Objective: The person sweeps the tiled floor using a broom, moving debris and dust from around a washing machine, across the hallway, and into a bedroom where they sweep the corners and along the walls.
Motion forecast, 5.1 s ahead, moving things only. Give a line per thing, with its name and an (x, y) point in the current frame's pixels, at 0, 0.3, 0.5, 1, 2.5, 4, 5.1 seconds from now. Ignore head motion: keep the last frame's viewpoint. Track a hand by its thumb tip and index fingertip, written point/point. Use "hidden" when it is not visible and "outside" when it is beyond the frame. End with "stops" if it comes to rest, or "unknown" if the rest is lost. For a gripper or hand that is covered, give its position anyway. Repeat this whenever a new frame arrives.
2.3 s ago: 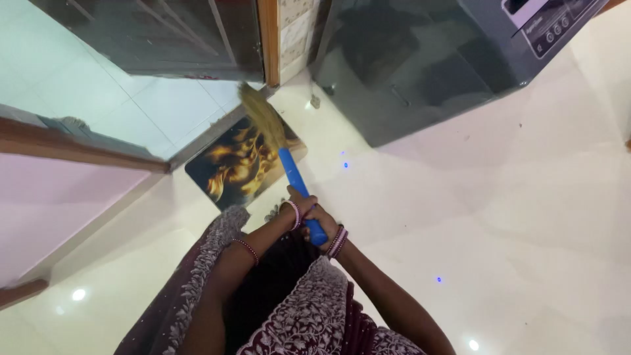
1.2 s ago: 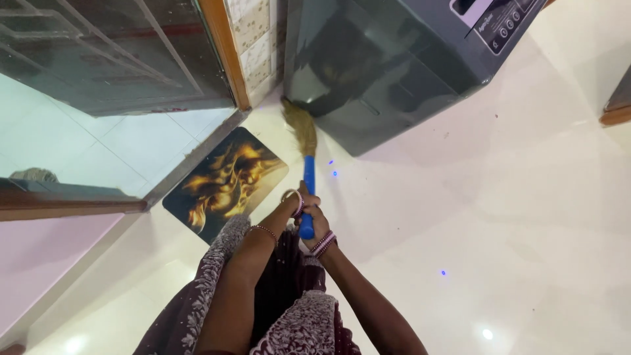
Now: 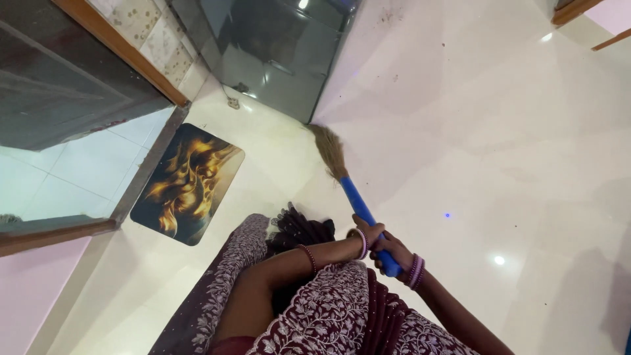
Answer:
grass broom with blue handle: (350, 188) (340, 207) (350, 215) (391, 173) (383, 82) (412, 92) (439, 64)
left hand: (382, 225)/(354, 216) (400, 244)/(385, 250) (397, 236)/(397, 245) (437, 219)/(424, 226) (406, 100)/(406, 109) (461, 100)/(465, 114) (462, 86)/(466, 100)
right hand: (374, 245)/(369, 234) (409, 264)/(396, 258) (397, 249)/(389, 249) (440, 242)/(428, 226) (409, 98)/(403, 103) (480, 88)/(479, 99) (468, 79)/(458, 87)

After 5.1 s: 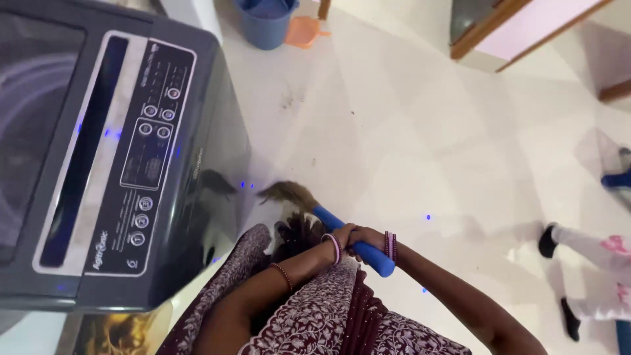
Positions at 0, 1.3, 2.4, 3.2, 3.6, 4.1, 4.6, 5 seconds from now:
grass broom with blue handle: (322, 214) outside (269, 295) outside (259, 277) outside (314, 346) outside
left hand: (356, 225)/(365, 237) outside (261, 320)/(252, 318) outside/(258, 353) (249, 316)/(250, 279) outside outside outside
right hand: (350, 243)/(345, 245) outside (244, 320)/(241, 313) outside (226, 340)/(241, 317) outside outside outside

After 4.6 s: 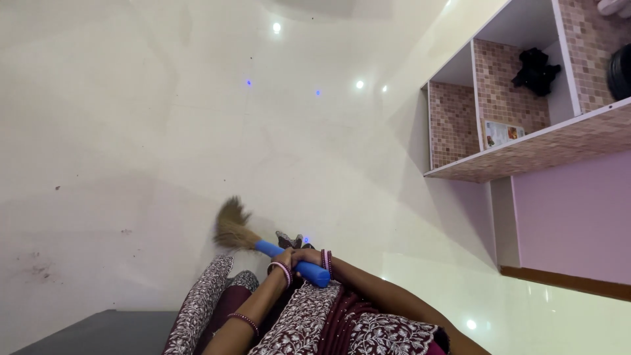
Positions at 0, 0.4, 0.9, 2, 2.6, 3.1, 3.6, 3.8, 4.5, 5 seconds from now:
grass broom with blue handle: (266, 248) (313, 181) (327, 180) (325, 139) (319, 119) (382, 108) (276, 136) (294, 136) (212, 206) (254, 188)
left hand: (297, 247)/(296, 254) (338, 213)/(319, 206) (343, 196)/(333, 200) (340, 157)/(331, 162) (347, 154)/(323, 154) (391, 126)/(386, 129) (303, 149)/(295, 154) (326, 157)/(305, 162) (247, 220)/(241, 224) (278, 199)/(283, 205)
right hand: (291, 264)/(286, 264) (331, 232)/(328, 217) (323, 205)/(323, 202) (322, 159)/(323, 158) (346, 156)/(341, 147) (384, 121)/(380, 119) (311, 149)/(302, 144) (332, 163)/(325, 155) (254, 229)/(247, 218) (276, 204)/(271, 203)

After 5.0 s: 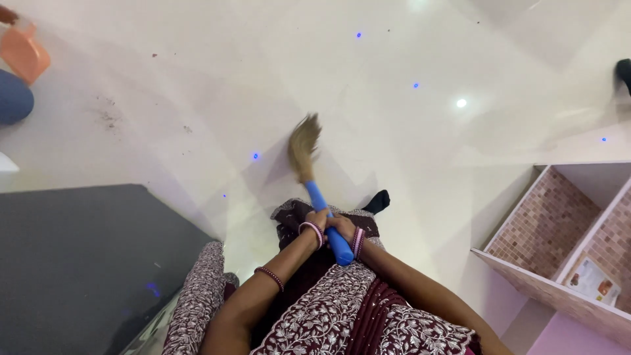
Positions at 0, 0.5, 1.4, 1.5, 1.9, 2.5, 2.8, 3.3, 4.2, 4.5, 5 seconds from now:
grass broom with blue handle: (313, 188) (418, 132) (472, 101) (440, 87) (426, 48) (553, 25) (456, 18) outside outside outside outside
left hand: (327, 209)/(327, 216) (432, 174)/(418, 173) (478, 129)/(466, 127) (447, 113)/(437, 114) (449, 87)/(417, 87) (553, 54)/(540, 57) (471, 39)/(463, 43) outside outside/(457, 1) outside outside
right hand: (325, 224)/(320, 215) (432, 193)/(426, 177) (475, 129)/(467, 128) (445, 113)/(439, 114) (469, 85)/(454, 80) (549, 51)/(540, 53) (472, 41)/(463, 44) (528, 9)/(516, 6) outside outside outside

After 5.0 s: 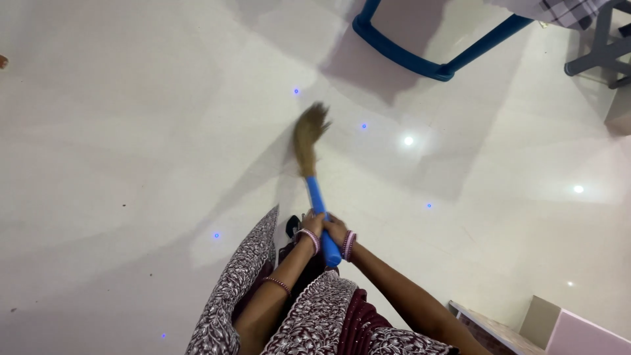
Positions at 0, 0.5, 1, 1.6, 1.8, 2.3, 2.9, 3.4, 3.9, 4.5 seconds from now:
grass broom with blue handle: (313, 184) (265, 171) (337, 135) (349, 116) (418, 123) (321, 122) (240, 115) (105, 212) (100, 148) outside
left hand: (323, 211)/(323, 207) (296, 210)/(278, 202) (345, 164)/(342, 158) (359, 165)/(342, 153) (407, 160)/(397, 148) (338, 136)/(335, 137) (266, 128)/(262, 132) (145, 196)/(144, 213) (123, 148)/(132, 145) (57, 119)/(66, 138)
right hand: (321, 220)/(317, 213) (298, 228)/(300, 206) (341, 173)/(343, 163) (357, 178)/(363, 163) (400, 169)/(408, 163) (332, 151)/(328, 150) (263, 140)/(261, 139) (145, 205)/(147, 204) (131, 162)/(134, 162) (38, 125)/(41, 123)

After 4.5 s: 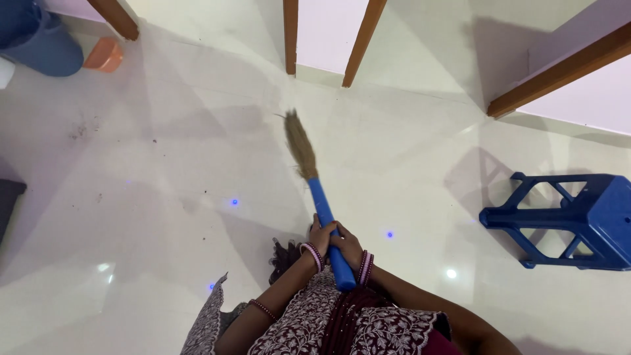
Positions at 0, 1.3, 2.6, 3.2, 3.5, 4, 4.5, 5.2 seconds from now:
grass broom with blue handle: (317, 188) (328, 252) (493, 236) (501, 152) (507, 86) outside outside outside
left hand: (333, 224)/(316, 215) (355, 270)/(354, 274) (491, 254)/(482, 265) (504, 168)/(494, 179) (508, 97)/(497, 111) (543, 22)/(536, 33) outside outside
right hand: (329, 238)/(328, 222) (352, 337)/(354, 294) (495, 278)/(479, 275) (515, 173)/(503, 176) (524, 99)/(512, 105) (563, 19)/(555, 25) outside outside

